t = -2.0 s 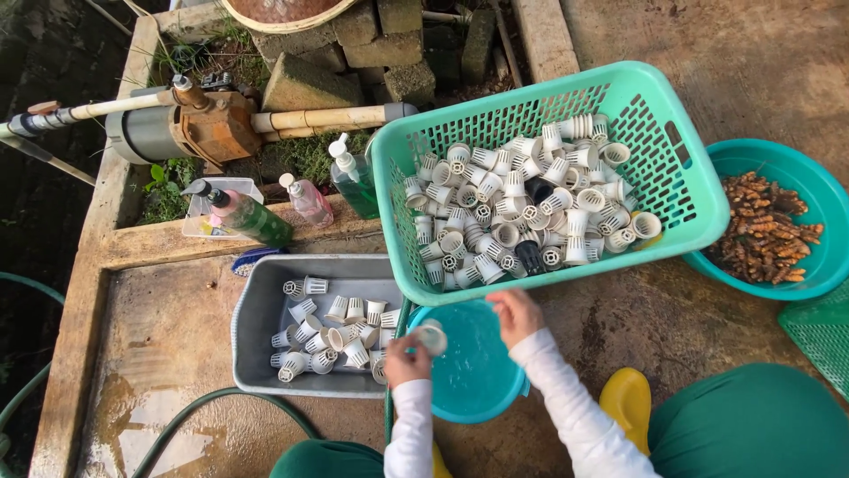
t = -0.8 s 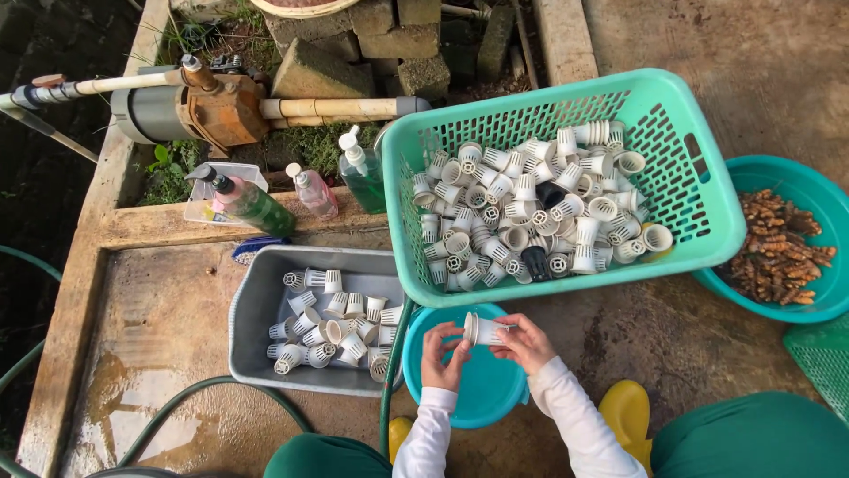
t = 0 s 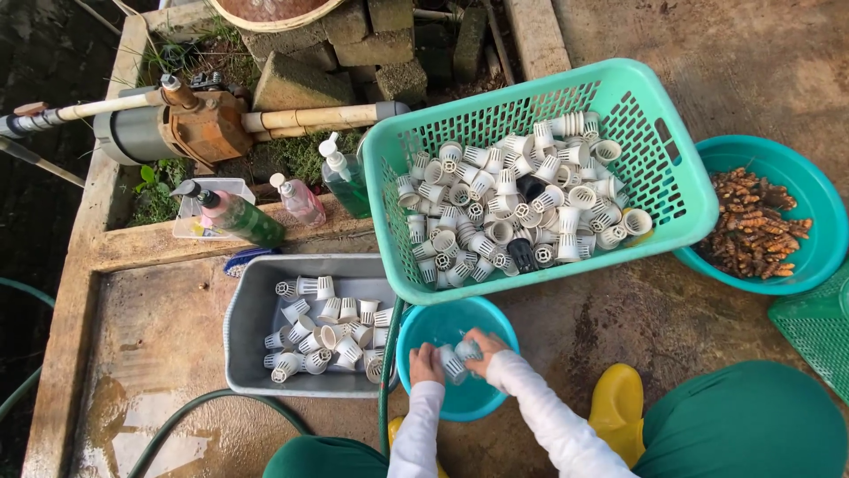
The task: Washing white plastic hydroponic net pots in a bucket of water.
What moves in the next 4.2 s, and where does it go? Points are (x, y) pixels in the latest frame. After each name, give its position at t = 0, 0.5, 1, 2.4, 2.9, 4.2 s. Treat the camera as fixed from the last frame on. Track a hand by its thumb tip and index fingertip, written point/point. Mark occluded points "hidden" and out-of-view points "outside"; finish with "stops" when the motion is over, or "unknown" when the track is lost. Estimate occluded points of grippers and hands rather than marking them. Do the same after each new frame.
white plastic net pot: (451, 365) (456, 366) (449, 349) hidden (448, 353) (461, 348)
left hand: (437, 350)/(435, 348) (455, 359)/(443, 356) (465, 356)/(426, 321) (456, 377)/(445, 350) (453, 368)/(439, 337) (467, 357)/(455, 333)
right hand: (470, 365)/(469, 336) (476, 359)/(472, 352) (475, 342)/(476, 323) (463, 369)/(461, 365) (477, 362)/(472, 341) (463, 340)/(466, 332)

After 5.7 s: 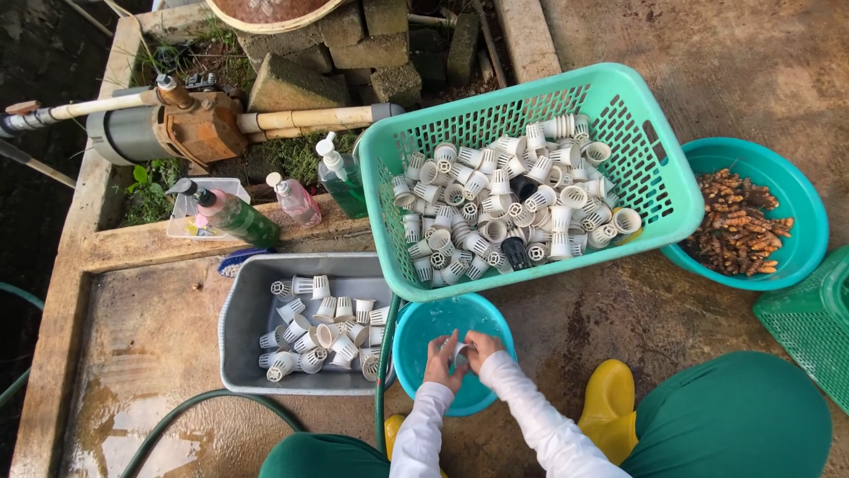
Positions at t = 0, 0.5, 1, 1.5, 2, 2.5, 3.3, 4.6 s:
white plastic net pot: (456, 355) (452, 362) (451, 375) (446, 362) (454, 350) (451, 372) hidden (449, 352)
white plastic net pot: hidden hidden hidden hidden (466, 378) (467, 366) (469, 351) (479, 349)
left hand: (464, 368)/(456, 331) (454, 371)/(449, 352) (441, 365)/(438, 358) (434, 356)/(441, 361) (455, 358)/(452, 345) (454, 383)/(438, 361) (454, 390)/(446, 358) (436, 344)/(445, 342)
right hand: (466, 348)/(466, 341) (462, 359)/(456, 339) (474, 377)/(464, 355) (466, 383)/(453, 367) (464, 365)/(465, 356) (474, 384)/(462, 352) (456, 371)/(458, 366) (479, 339)/(483, 335)

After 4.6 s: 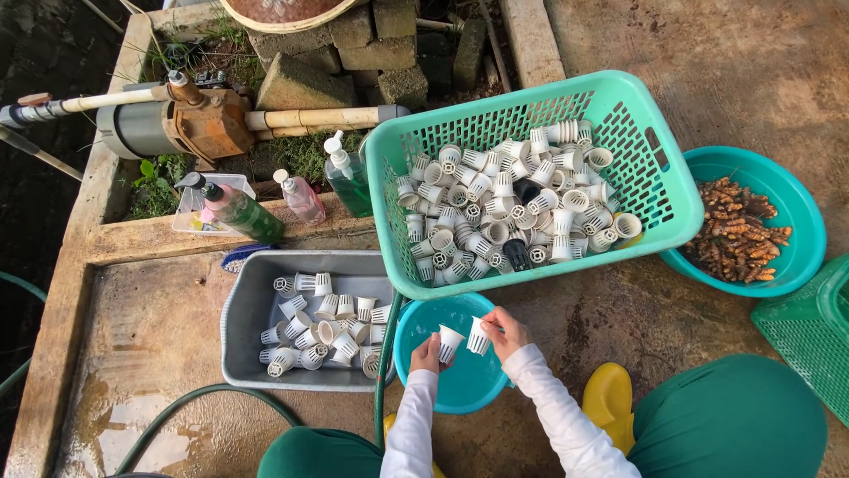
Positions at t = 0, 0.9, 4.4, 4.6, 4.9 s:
white plastic net pot: (479, 336) (477, 358) hidden hidden hidden
left hand: (436, 334)/(445, 334) (447, 354)/(425, 336) unknown
right hand: (479, 326)/(483, 323) (471, 345)/(472, 338) unknown

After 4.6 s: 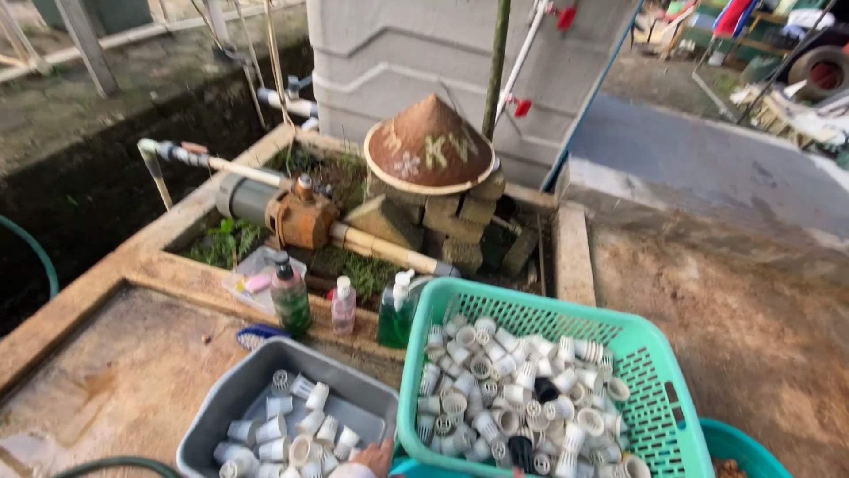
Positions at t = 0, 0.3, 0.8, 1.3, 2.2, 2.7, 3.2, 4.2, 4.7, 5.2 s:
white plastic net pot: hidden hidden (454, 392) outside outside outside outside outside outside outside
left hand: (396, 466)/(388, 439) (394, 476)/(378, 452) (390, 463)/(376, 437) outside outside outside outside outside outside outside/(444, 474)
right hand: (495, 458)/(513, 433) (495, 403)/(493, 388) (456, 401)/(455, 389) outside outside outside outside outside outside outside

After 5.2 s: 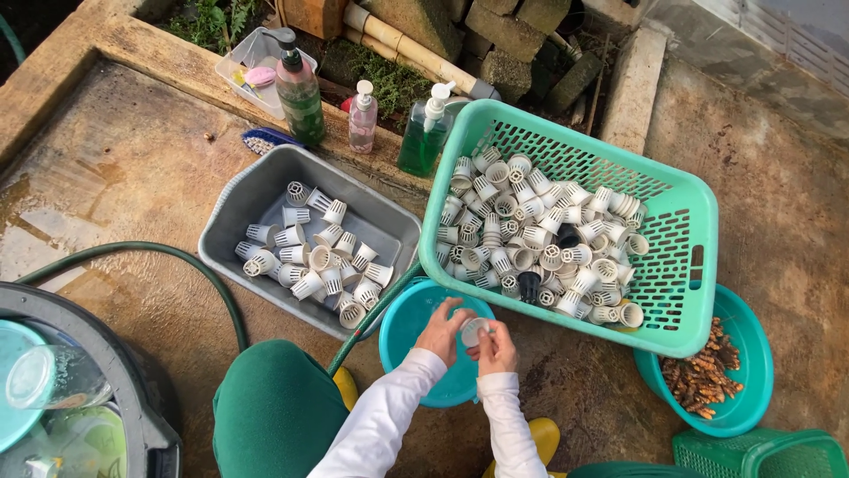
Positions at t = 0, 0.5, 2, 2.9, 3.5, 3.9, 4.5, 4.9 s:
white plastic net pot: (475, 333) (455, 326) (458, 336) (446, 348) (451, 341) (438, 317) (288, 220) (288, 220)
white plastic net pot: hidden hidden hidden hidden hidden hidden (577, 259) (454, 310)
left hand: (452, 335)/(468, 311) (452, 311)/(452, 315) (463, 353)/(449, 333) (445, 355)/(429, 332) (446, 360)/(442, 338) (434, 333)/(425, 304) (406, 285)/(385, 272) (420, 323)/(418, 300)
right hand: (478, 330)/(478, 324) (468, 331)/(467, 319) (465, 336)/(471, 337) (454, 347)/(457, 342) (458, 340)/(461, 336) (486, 309)/(482, 298) (567, 276)/(577, 265) (467, 311)/(469, 306)

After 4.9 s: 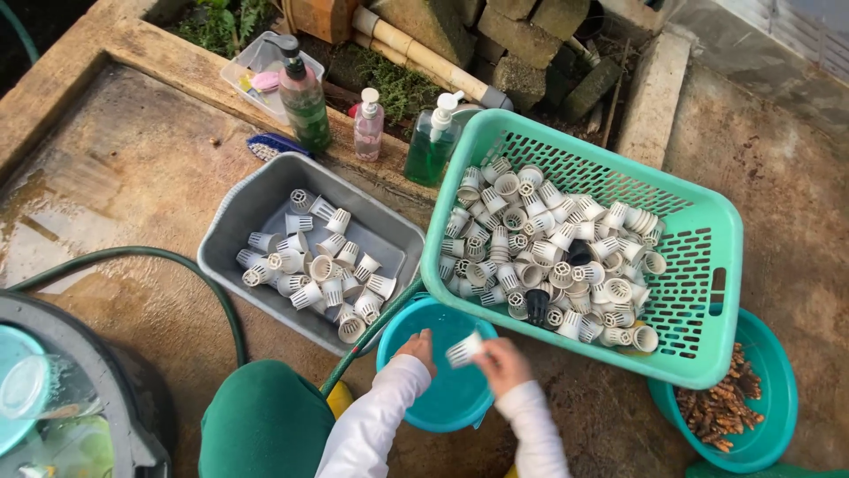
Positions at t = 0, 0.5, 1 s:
white plastic net pot: (466, 351) (466, 367) (448, 378)
left hand: (429, 360)/(427, 334) (454, 383)/(453, 353) (439, 390)/(440, 362)
right hand: (479, 354)/(481, 347) (480, 362)/(474, 366) (457, 382)/(459, 373)

